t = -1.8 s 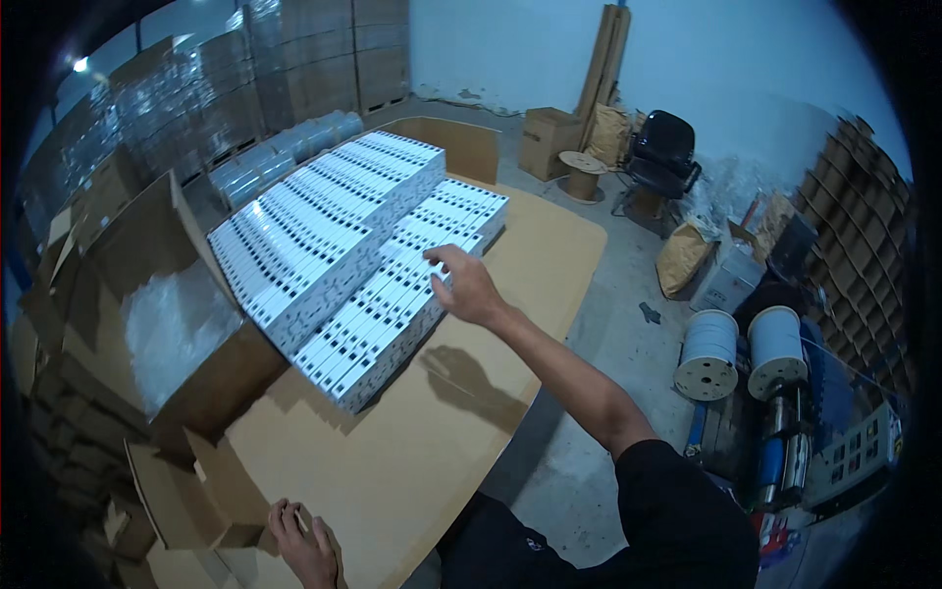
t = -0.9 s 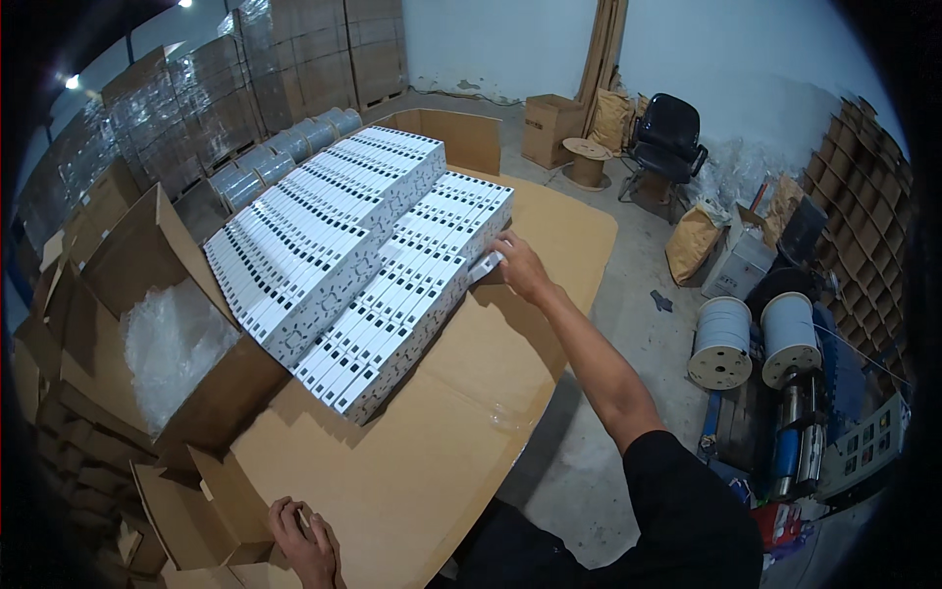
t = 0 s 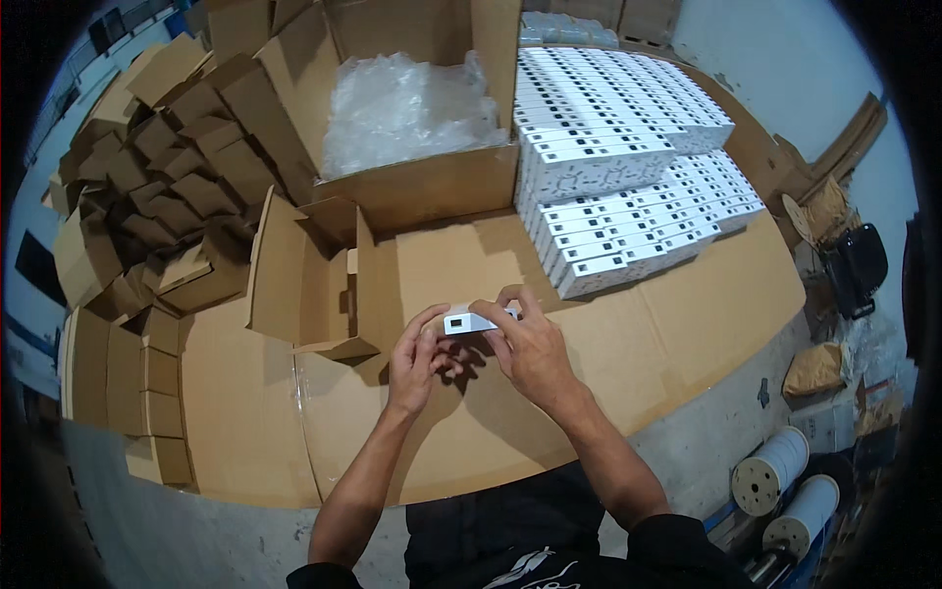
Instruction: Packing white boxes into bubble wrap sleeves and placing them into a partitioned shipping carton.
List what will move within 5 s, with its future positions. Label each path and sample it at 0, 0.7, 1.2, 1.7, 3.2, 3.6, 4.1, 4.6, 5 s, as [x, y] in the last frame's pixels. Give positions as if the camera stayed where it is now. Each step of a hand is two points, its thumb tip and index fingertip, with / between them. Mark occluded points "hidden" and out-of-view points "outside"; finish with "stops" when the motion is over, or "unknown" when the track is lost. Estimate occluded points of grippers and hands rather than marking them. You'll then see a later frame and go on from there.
small white box with logo: [477, 321] [463, 290] stops
clear plastic sleeve: hidden hidden hidden hidden [453, 349] [471, 362] [473, 369] [465, 387] [465, 390]
left hand: [432, 325]/[443, 306] [447, 312]/[435, 284] [459, 315]/[440, 278] [453, 233]/[434, 207] [428, 335]/[430, 333] [402, 336]/[410, 330] [428, 352]/[444, 357] [425, 361]/[439, 370] [432, 361]/[445, 377]
right hand: [493, 334]/[481, 310] [494, 303]/[505, 291] [494, 312]/[505, 291] [510, 336]/[520, 292] [473, 356]/[467, 305] [493, 358]/[497, 362] [501, 360]/[505, 368] [493, 356]/[488, 361] [487, 357]/[495, 375]

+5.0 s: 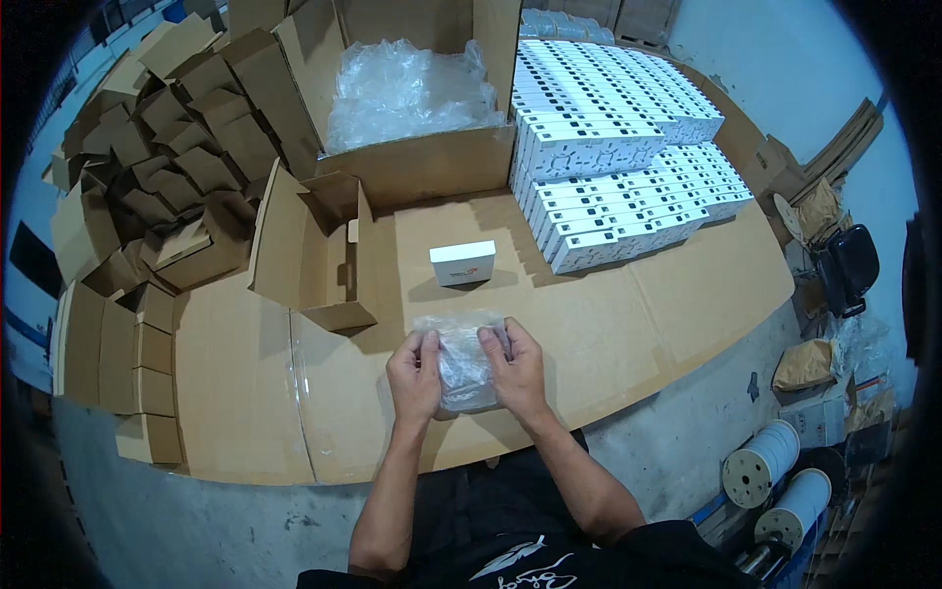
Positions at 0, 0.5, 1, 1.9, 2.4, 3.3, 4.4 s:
small white box with logo: [462, 262] [462, 262] [462, 262] [462, 262] [462, 262] [478, 241] [471, 299]
clear plastic sleeve: [462, 362] [466, 359] [473, 354] [459, 365] [470, 353] [465, 342] [465, 343]
left hand: [430, 332]/[442, 349] [414, 335]/[429, 342] [478, 373]/[458, 353] [468, 369]/[441, 347] [482, 378]/[461, 358] [474, 373]/[452, 345] [472, 372]/[443, 341]
right hand: [485, 328]/[491, 348] [499, 321]/[491, 329] [539, 290]/[534, 287] [457, 359]/[448, 332] [469, 322]/[431, 276] [506, 255]/[515, 238] [502, 283]/[509, 268]

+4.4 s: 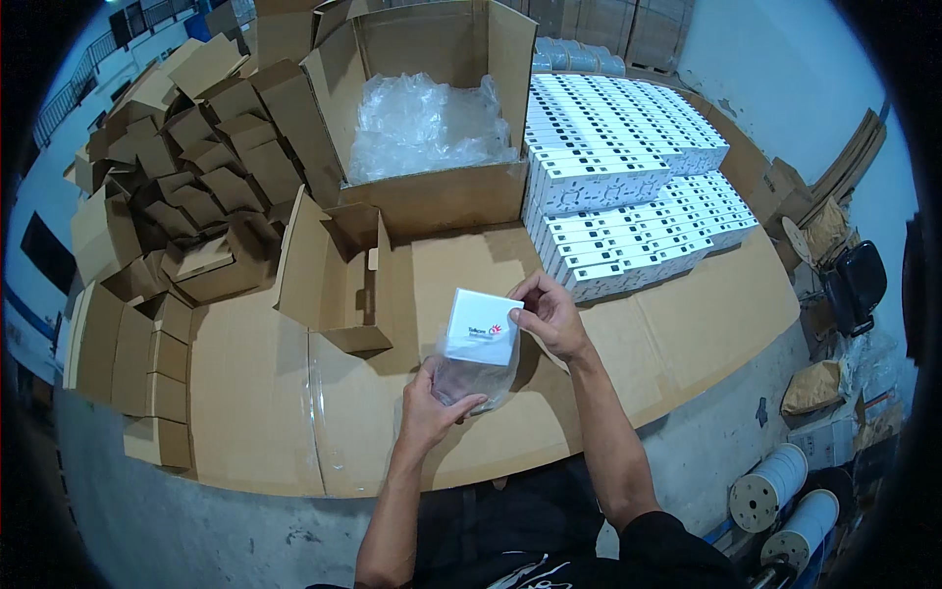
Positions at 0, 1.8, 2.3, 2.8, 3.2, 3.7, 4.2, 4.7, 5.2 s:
small white box with logo: [483, 327] [466, 331] [467, 335] [473, 335] [473, 330] [479, 330] [473, 329] [481, 300] [357, 220]
clear plastic sleeve: [475, 368] [465, 328] [465, 332] [469, 332] [469, 327] [476, 330] [473, 329] [478, 301] [352, 221]
left hand: [481, 396]/[454, 366] [414, 314]/[439, 304] [461, 334]/[457, 320] [452, 322]/[447, 323] [449, 313]/[423, 302] [459, 321]/[467, 308] [462, 331]/[459, 317] [469, 351]/[438, 312] [474, 383]/[458, 350]
right hand: [512, 312]/[519, 298] [497, 310]/[485, 305] [487, 332]/[478, 320] [491, 322]/[499, 326] [498, 314]/[495, 294] [488, 333]/[483, 310] [489, 332]/[489, 308] [507, 302]/[502, 285] [392, 218]/[386, 202]

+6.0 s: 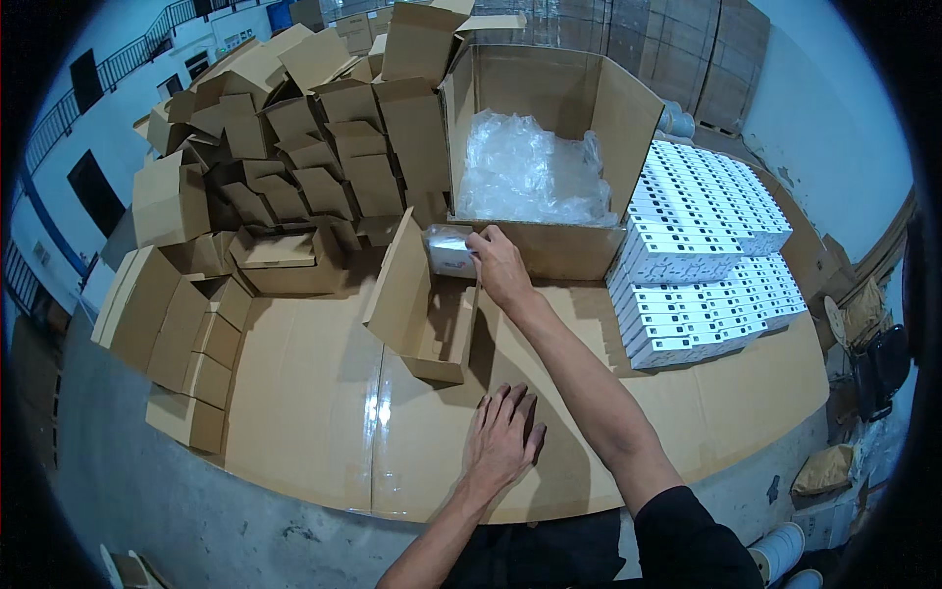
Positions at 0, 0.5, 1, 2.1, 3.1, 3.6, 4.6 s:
small white box with logo: hidden hidden hidden [728, 275] [572, 383] [557, 357] [562, 367]
left hand: [541, 428]/[531, 396] [539, 428]/[527, 397] [528, 427]/[527, 398] [517, 426]/[519, 398] [517, 374]/[528, 364] [526, 366]/[523, 338] [530, 354]/[519, 330]
right hand: [472, 254]/[470, 243] [477, 261]/[476, 261] [598, 276]/[600, 236] [730, 284]/[730, 262] [579, 393]/[578, 370] [574, 371]/[588, 361] [577, 398]/[591, 364]

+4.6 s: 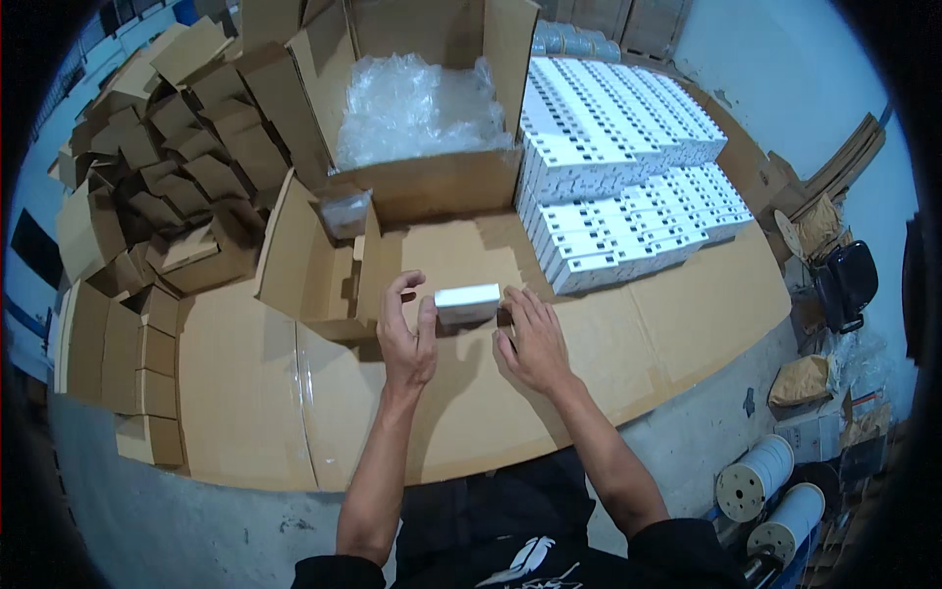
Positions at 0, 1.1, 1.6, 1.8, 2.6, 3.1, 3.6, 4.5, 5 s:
clear plastic sleeve: hidden [393, 81] [403, 12] [418, 59] [471, 392] [472, 397] [465, 389] [466, 393] [456, 383]
left hand: [432, 297]/[418, 274] [402, 83]/[401, 79] outside [377, 42]/[368, 44] [432, 359]/[433, 356] [434, 350]/[438, 366] [417, 346]/[418, 362] [414, 364]/[411, 377] [433, 363]/[442, 372]
right hand: [504, 335]/[512, 298] [499, 341]/[506, 306] [501, 338]/[507, 301] [513, 324]/[519, 296] [495, 352]/[498, 344] [503, 349]/[507, 336] [514, 352]/[517, 342] [494, 374]/[483, 363] [489, 363]/[487, 365]

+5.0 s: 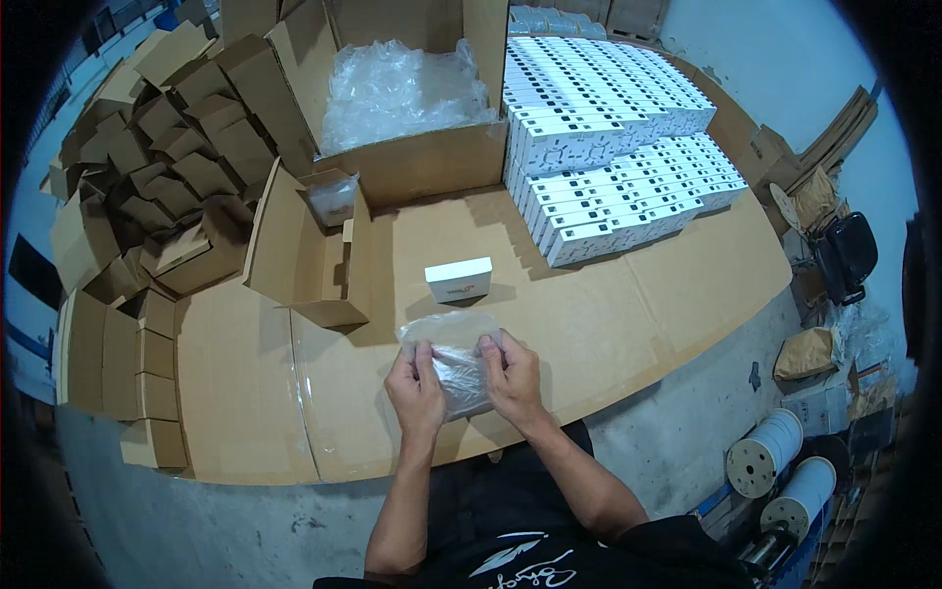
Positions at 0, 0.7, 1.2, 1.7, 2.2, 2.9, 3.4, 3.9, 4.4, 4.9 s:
small white box with logo: [458, 280] [458, 280] [458, 280] [458, 280] [458, 280] [458, 280] [458, 280] [458, 280] [475, 247] [468, 274]
clear plastic sleeve: [453, 362] [465, 373] [470, 371] [471, 374] [468, 350] [453, 355] [457, 353] [461, 341] [460, 340] [455, 348]
left hand: [429, 343]/[438, 352] [458, 360]/[439, 359] [476, 372]/[444, 348] [478, 387]/[448, 348] [475, 386]/[450, 354] [472, 383]/[450, 354] stops
right hand: [486, 339]/[484, 342] [485, 328]/[487, 316] [478, 352]/[473, 337] [468, 362]/[459, 352] [511, 262]/[494, 233] [461, 337]/[463, 326] [466, 336]/[458, 330] [522, 257]/[495, 232] [499, 267]/[498, 245] [504, 273]/[510, 261]

